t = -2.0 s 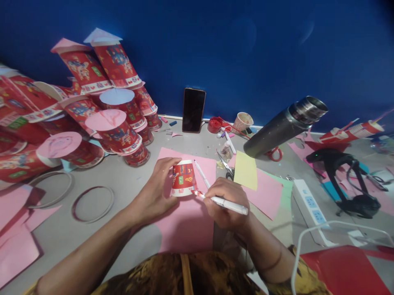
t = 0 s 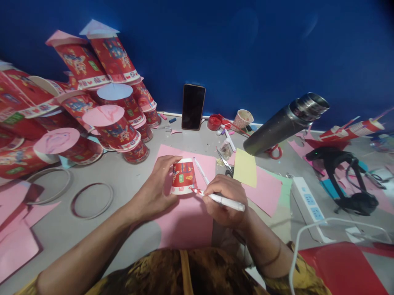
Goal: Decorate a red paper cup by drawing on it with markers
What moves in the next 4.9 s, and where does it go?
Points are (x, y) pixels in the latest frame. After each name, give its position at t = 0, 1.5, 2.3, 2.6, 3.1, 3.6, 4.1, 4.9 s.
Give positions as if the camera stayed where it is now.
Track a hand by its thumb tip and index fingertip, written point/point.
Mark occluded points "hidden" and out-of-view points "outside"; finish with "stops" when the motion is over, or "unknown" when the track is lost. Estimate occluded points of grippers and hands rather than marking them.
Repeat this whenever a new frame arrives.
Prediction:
red paper cup: (183, 177) (185, 178) (185, 178) (185, 178) (185, 178) (183, 173) (177, 163) (177, 164)
white marker with red tip: (221, 200) (226, 198) (227, 198) (228, 197) (228, 197) (228, 182) (217, 170) (207, 175)
left hand: (174, 191)/(184, 161) (174, 193)/(185, 161) (174, 192)/(186, 161) (173, 192)/(186, 162) (174, 193)/(185, 162) (181, 185)/(181, 157) (185, 176)/(171, 149) (181, 176)/(167, 149)
right hand: (206, 194)/(205, 200) (209, 192)/(208, 198) (210, 191)/(209, 197) (210, 190)/(210, 197) (209, 191)/(209, 196) (213, 172)/(209, 168) (217, 168)/(207, 153) (212, 174)/(199, 161)

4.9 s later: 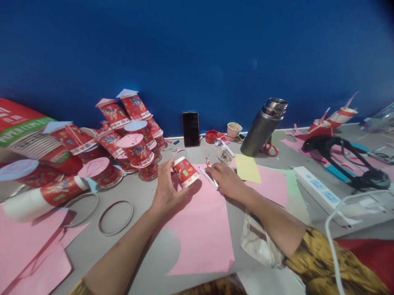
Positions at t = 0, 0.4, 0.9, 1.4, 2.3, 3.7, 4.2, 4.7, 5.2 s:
white marker with red tip: (211, 172) (213, 170) (211, 168) (211, 167) (217, 166) stops
left hand: (190, 182)/(176, 159) (186, 184)/(179, 160) (187, 183)/(180, 159) (186, 181)/(179, 160) (184, 184)/(178, 160) (196, 181)/(177, 161) (196, 181)/(178, 161) (191, 181)/(176, 161) (182, 183)/(173, 159)
right hand: (219, 180)/(204, 171) (218, 179)/(207, 173) (214, 179)/(206, 174) (212, 177)/(207, 176) (206, 183)/(209, 180) unknown

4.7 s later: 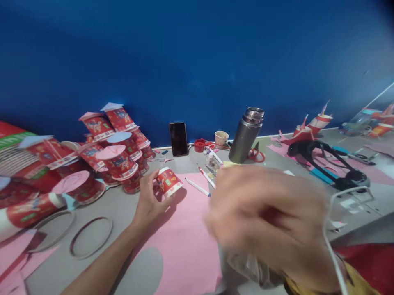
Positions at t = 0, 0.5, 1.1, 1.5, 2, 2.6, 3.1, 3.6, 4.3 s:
red paper cup: (169, 182) (165, 179) (167, 180) (168, 185) (176, 193) (176, 188) (175, 187) (169, 187) (173, 187)
white marker with blue end: (198, 187) (190, 181) (193, 179) (204, 175) (191, 178) (198, 171) (210, 176) (204, 189) (203, 191)
left hand: (175, 190)/(160, 171) (166, 193)/(158, 169) (165, 196)/(160, 170) (169, 197)/(164, 172) (184, 204)/(174, 178) (177, 203)/(172, 173) (178, 199)/(177, 172) (178, 195)/(168, 172) (177, 198)/(170, 175)
right hand: (191, 192)/(185, 203) (198, 188)/(197, 185) (200, 190)/(186, 180) (195, 177)/(191, 174) (181, 217)/(181, 174) (190, 192)/(189, 168) (197, 175)/(200, 179) (190, 190)/(191, 191) (190, 192)/(190, 195)

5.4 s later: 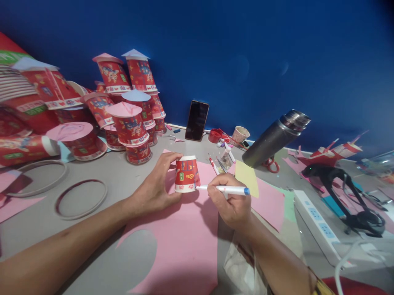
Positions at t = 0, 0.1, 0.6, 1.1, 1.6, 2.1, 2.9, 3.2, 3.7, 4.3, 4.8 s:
left hand: (180, 186)/(185, 158) (181, 187)/(185, 158) (181, 186)/(185, 158) (181, 188)/(186, 159) (181, 188)/(185, 159) (181, 189)/(186, 160) (181, 190)/(188, 162) (183, 191)/(189, 163) (187, 193)/(189, 163) stops

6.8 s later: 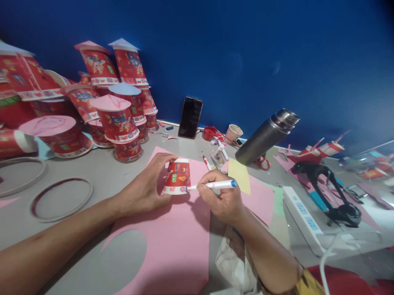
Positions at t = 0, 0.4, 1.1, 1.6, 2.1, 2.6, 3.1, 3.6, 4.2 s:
white marker with blue end: (213, 185) (210, 187) (209, 187) (214, 186) (208, 192) stops
right hand: (198, 186)/(199, 191) (196, 186)/(197, 192) (195, 187)/(194, 192) (199, 184)/(199, 190) (192, 190)/(191, 194) stops

